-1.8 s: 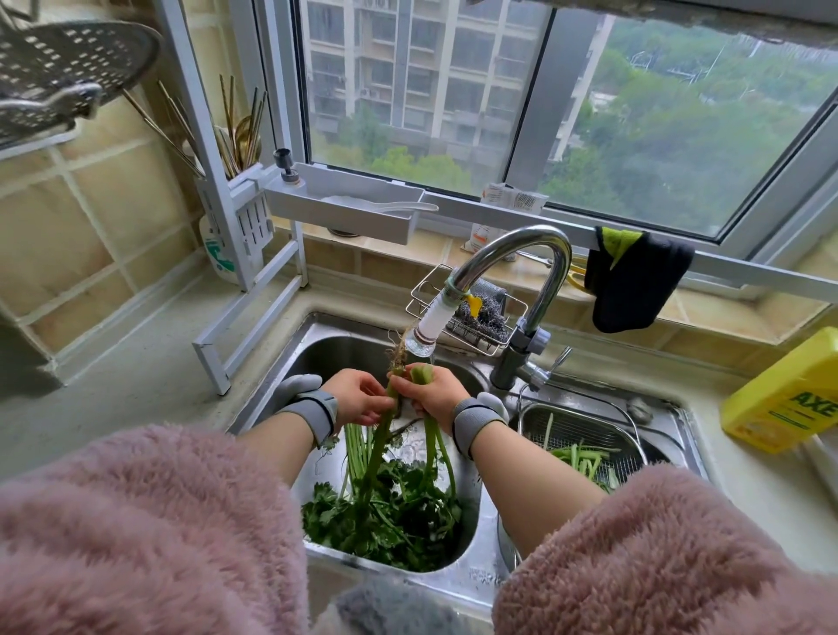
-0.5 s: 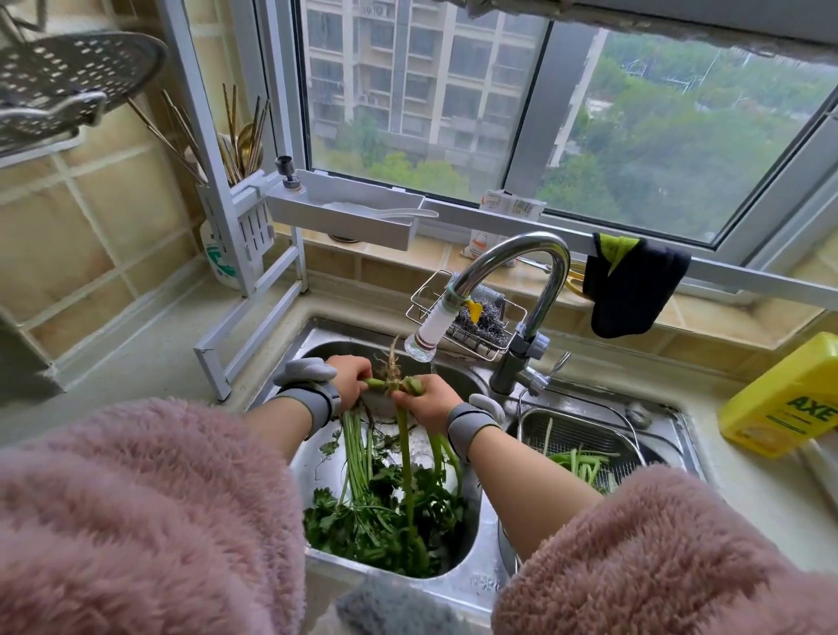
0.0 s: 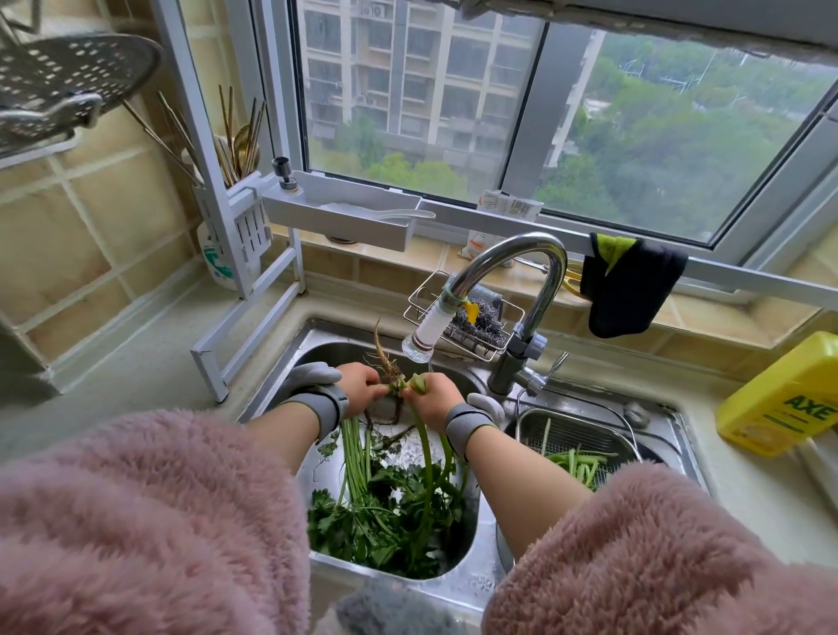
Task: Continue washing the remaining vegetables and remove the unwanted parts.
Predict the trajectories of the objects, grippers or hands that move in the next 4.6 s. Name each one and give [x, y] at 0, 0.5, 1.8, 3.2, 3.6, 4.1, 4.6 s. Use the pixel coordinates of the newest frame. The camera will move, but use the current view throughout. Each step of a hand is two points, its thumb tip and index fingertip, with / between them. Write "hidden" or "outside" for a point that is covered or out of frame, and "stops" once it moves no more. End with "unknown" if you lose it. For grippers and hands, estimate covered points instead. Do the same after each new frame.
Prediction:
bunch of leafy celery stalks: [427, 461] [426, 462] [446, 459] [455, 470] [457, 468] [455, 471] [442, 475]
left hand: [387, 384]/[375, 398] [383, 376]/[377, 402] [398, 387]/[394, 402] [394, 381]/[379, 398] [399, 389]/[379, 409] [406, 386]/[387, 401] [405, 381]/[399, 398]
right hand: [403, 392]/[414, 400] [401, 395]/[409, 402] [421, 372]/[429, 358] [437, 372]/[436, 375] [429, 384]/[417, 368] [413, 386]/[416, 384] [416, 378]/[414, 384]

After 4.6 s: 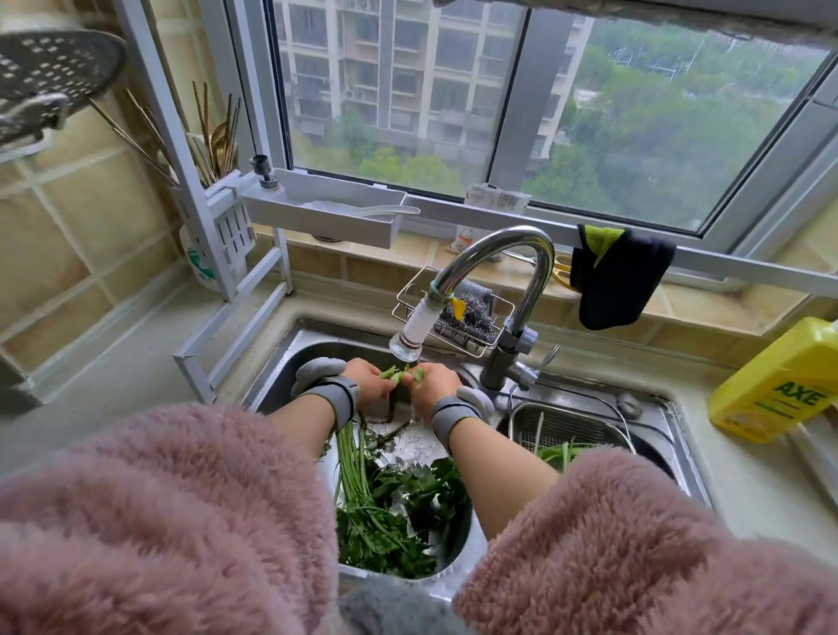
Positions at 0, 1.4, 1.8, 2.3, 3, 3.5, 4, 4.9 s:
bunch of leafy celery stalks: [435, 474] [428, 455] [423, 448] [422, 447] [422, 449] [421, 437] [427, 420] [438, 430]
left hand: [394, 380]/[389, 398] [403, 388]/[406, 400] [405, 397]/[407, 400] [399, 376]/[399, 395] [407, 401]/[401, 395] [407, 416]/[405, 411] [387, 421]/[387, 425] [383, 398]/[355, 376]
right hand: [406, 376]/[405, 383] [408, 366]/[409, 377] [412, 363]/[417, 373] [421, 349]/[420, 366] [411, 366]/[405, 372] [428, 349]/[427, 357] [448, 326]/[444, 334] [436, 348]/[437, 359]

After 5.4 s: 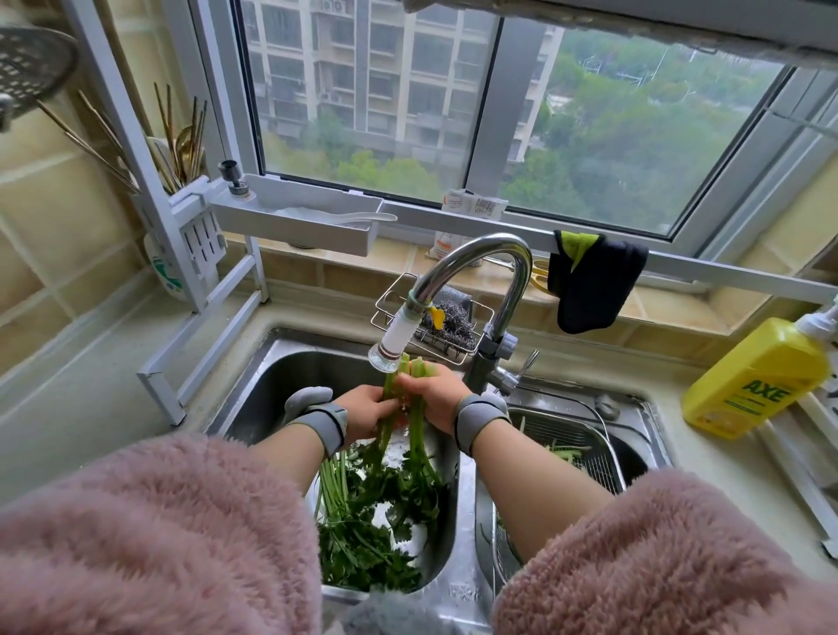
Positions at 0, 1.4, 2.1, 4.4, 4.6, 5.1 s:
bunch of leafy celery stalks: [406, 448] [365, 445] [341, 428] [363, 372] [356, 373] [353, 371]
left hand: [405, 402]/[407, 415] [370, 383]/[374, 387] [338, 347]/[343, 352] [298, 296]/[312, 315] [297, 312]/[303, 312] [282, 309]/[285, 311]
right hand: [396, 380]/[394, 378] [407, 436]/[386, 409] [409, 414]/[411, 417] [383, 406]/[384, 400] [387, 413]/[390, 407] [392, 406]/[397, 403]

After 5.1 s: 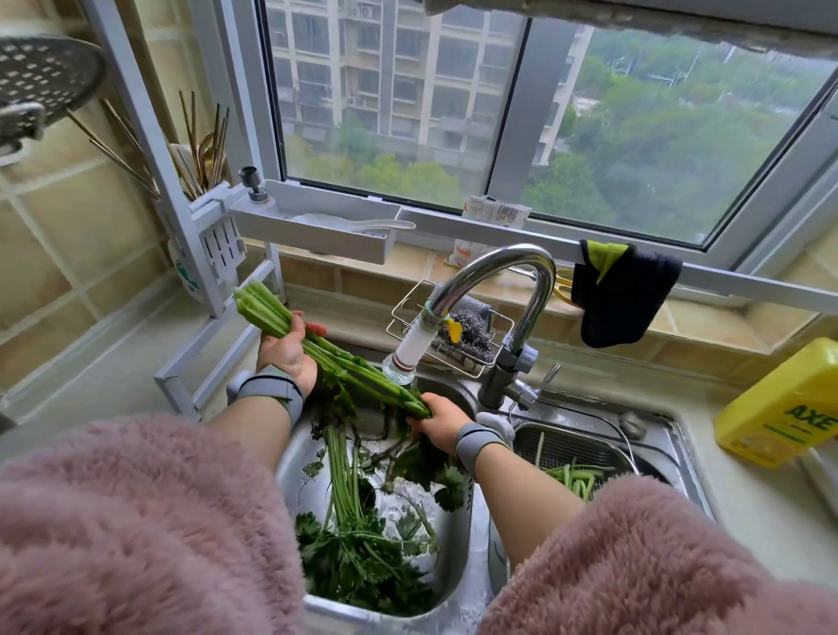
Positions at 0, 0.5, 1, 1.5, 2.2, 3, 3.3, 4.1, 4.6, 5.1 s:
bunch of leafy celery stalks: [367, 381] [359, 379] [361, 409] [362, 414] [362, 417] [361, 422] [359, 420] [349, 391] [344, 387] [367, 410]
left hand: [297, 317]/[299, 319] [284, 312]/[288, 315] [331, 338]/[328, 340] [364, 377]/[348, 371] [373, 409]/[366, 403] [371, 413]/[352, 417] [372, 401]/[360, 405] [350, 374]/[335, 381] [339, 371]/[331, 376] [365, 396]/[365, 404]
right hand: [406, 418]/[410, 415] [415, 410]/[410, 405] [404, 411]/[398, 406] [392, 403]/[383, 389] [387, 404]/[375, 379] [388, 389]/[385, 382] [392, 385]/[387, 393] [408, 405]/[404, 413] [405, 385]/[406, 407] [376, 457]/[379, 420]

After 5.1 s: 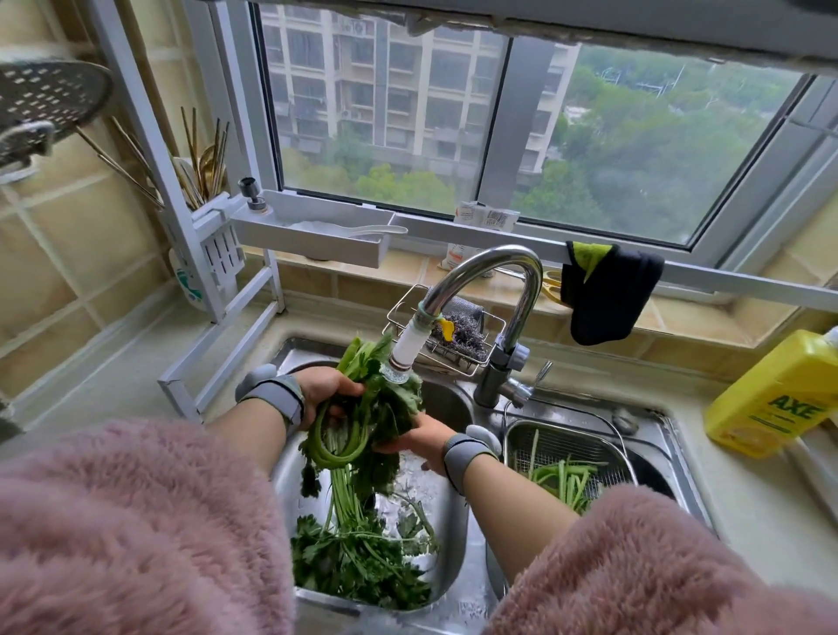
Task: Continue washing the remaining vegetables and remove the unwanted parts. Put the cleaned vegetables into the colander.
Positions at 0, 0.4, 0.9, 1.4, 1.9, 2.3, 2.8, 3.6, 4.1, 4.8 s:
bunch of leafy celery stalks: [364, 408] [362, 394] [358, 390] [368, 419] [402, 473] [530, 504] [574, 518] [570, 518] [570, 528] [570, 512]
left hand: [362, 394]/[362, 402] [350, 385]/[348, 390] [350, 375]/[343, 380] [359, 406]/[349, 411] [403, 467]/[392, 463] [541, 496]/[518, 489] [577, 501]/[535, 502] [527, 477]/[516, 462] [535, 488]/[523, 482] [518, 473]/[510, 476]
right hand: [374, 453]/[377, 419] [403, 391]/[397, 390] [399, 400]/[391, 382] [410, 425]/[402, 416] [431, 428]/[444, 438] [569, 459]/[581, 468] [598, 475]/[598, 467] [597, 467]/[605, 445] [584, 480]/[590, 463] [575, 440]/[574, 435]

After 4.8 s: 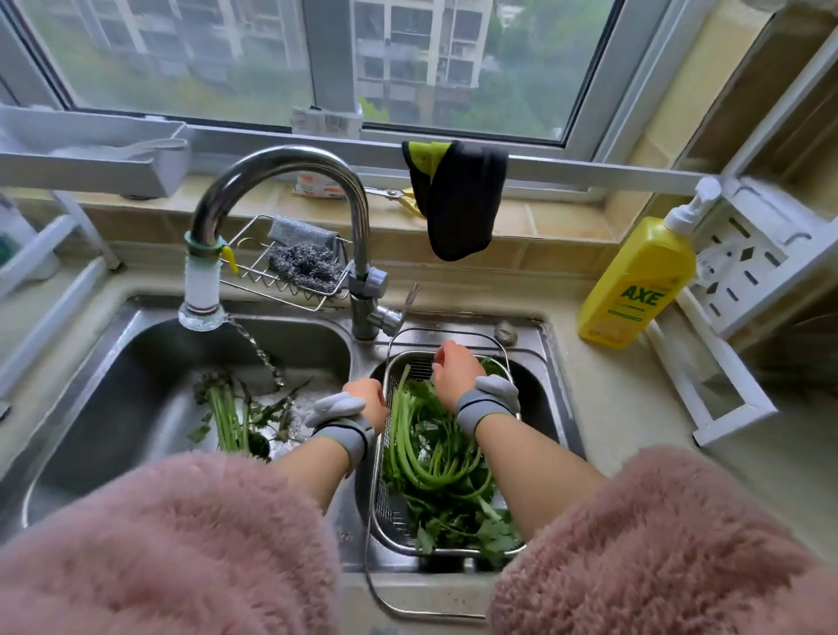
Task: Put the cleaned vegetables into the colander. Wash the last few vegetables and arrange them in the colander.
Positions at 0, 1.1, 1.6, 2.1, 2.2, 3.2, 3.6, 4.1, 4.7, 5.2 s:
thin celery plant with root: [228, 422] [228, 422] [228, 422] [208, 428] [203, 433] [166, 422] [162, 429] [161, 445] [159, 434] [197, 425]
left hand: [381, 402]/[376, 406] [151, 429]/[144, 431] [138, 405]/[139, 405] [142, 394]/[156, 392] [141, 399]/[155, 397] [161, 350]/[169, 347] [169, 377]/[186, 384] [179, 400]/[171, 401] [170, 386]/[164, 387] [216, 373]/[195, 372]
right hand: [438, 360]/[441, 355] [289, 367]/[300, 365] [183, 442]/[198, 429] [209, 455]/[239, 440] [209, 452]/[231, 444] [151, 387]/[144, 398] [195, 372]/[205, 339] [186, 385]/[201, 384] [250, 376]/[251, 368] [229, 329]/[233, 321]

